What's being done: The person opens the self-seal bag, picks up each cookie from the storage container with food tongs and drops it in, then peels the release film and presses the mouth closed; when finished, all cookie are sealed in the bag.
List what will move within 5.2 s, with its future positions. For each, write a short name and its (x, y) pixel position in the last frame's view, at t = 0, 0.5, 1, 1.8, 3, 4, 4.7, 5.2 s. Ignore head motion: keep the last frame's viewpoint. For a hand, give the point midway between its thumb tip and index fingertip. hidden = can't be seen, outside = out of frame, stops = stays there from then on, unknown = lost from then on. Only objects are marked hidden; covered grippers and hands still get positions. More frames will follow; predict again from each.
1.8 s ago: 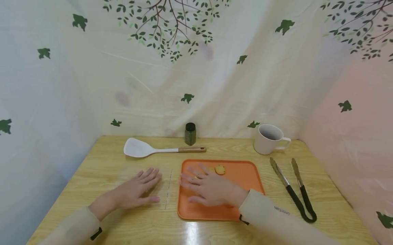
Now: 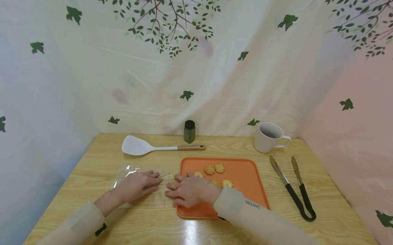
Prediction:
black-handled metal food tongs: (295, 188) (295, 188) (295, 188) (295, 188) (294, 187) (296, 188) (292, 181) (270, 197)
left hand: (161, 184) (157, 180) (151, 178) stops

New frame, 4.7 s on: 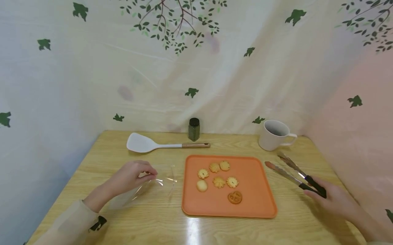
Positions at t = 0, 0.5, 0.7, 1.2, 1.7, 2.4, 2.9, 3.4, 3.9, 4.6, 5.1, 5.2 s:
black-handled metal food tongs: (299, 178) (277, 194) (274, 195) (271, 197) (267, 196) (264, 194) (261, 193) (264, 193) (264, 191) (237, 183) (207, 178) (204, 177)
brown pretzel-shaped cookie: (235, 197) (235, 197) (235, 197) (235, 197) (231, 194) (229, 192) (232, 190) (234, 190) (234, 188) (204, 182) (176, 179) (173, 179)
right hand: (305, 185) (286, 195) (281, 196) (279, 197) (275, 197) (271, 196) (268, 195) (272, 195) (272, 194) (247, 185) (217, 178) (213, 179)

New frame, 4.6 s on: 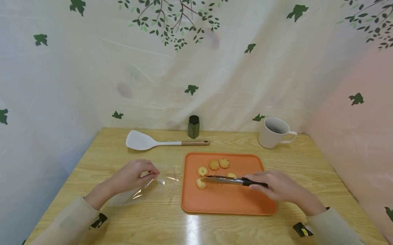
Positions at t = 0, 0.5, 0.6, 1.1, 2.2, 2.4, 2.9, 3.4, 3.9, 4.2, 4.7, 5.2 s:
black-handled metal food tongs: (236, 180) (207, 175) (203, 175) (198, 173) (174, 176) (173, 176) (176, 173) (183, 170) (192, 171) (205, 172) (243, 173) (257, 180)
brown pretzel-shaped cookie: (204, 180) (176, 177) (173, 177) (172, 176) (149, 181) (146, 190) stops
right hand: (246, 183) (217, 176) (213, 176) (206, 176) (185, 176) (184, 175) (186, 173) (192, 173) (202, 172) (216, 171) (252, 175) (265, 182)

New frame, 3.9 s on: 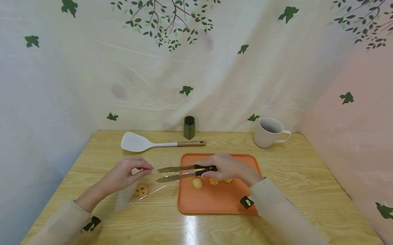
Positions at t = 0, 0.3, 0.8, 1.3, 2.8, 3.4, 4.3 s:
black-handled metal food tongs: (187, 171) (200, 172) (238, 173) (253, 179) (259, 179) (262, 179) (243, 176)
pale flower-shaped cookie with centre hole: (228, 180) (228, 180) (228, 180) (228, 180) (234, 174) (233, 173) (214, 171)
right hand: (198, 172) (212, 171) (247, 174) (261, 181) (268, 182) (270, 184) (251, 178)

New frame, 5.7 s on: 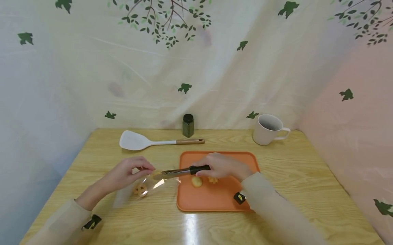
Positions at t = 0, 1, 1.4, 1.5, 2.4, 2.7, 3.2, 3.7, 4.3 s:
black-handled metal food tongs: (184, 171) (169, 171) (171, 170) (172, 170) (186, 168) (193, 167) (214, 167) (236, 175) (240, 177)
pale flower-shaped cookie with centre hole: (157, 175) (144, 174) stops
right hand: (197, 175) (178, 170) (180, 170) (182, 171) (198, 172) (204, 170) (224, 168) (245, 176) (249, 179)

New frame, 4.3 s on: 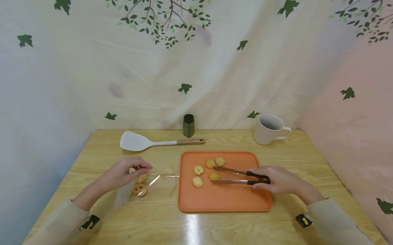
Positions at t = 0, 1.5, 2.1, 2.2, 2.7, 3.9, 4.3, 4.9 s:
black-handled metal food tongs: (241, 177) (248, 177) (248, 177) (248, 178) (238, 175) (202, 171) (189, 171) (185, 174)
golden leaf-shaped cookie: (214, 176) (223, 172) (223, 173) (222, 173) (212, 171) (177, 171) (165, 172) (164, 175)
right hand: (251, 179) (257, 179) (257, 180) (256, 180) (248, 176) (212, 173) (200, 172) (199, 176)

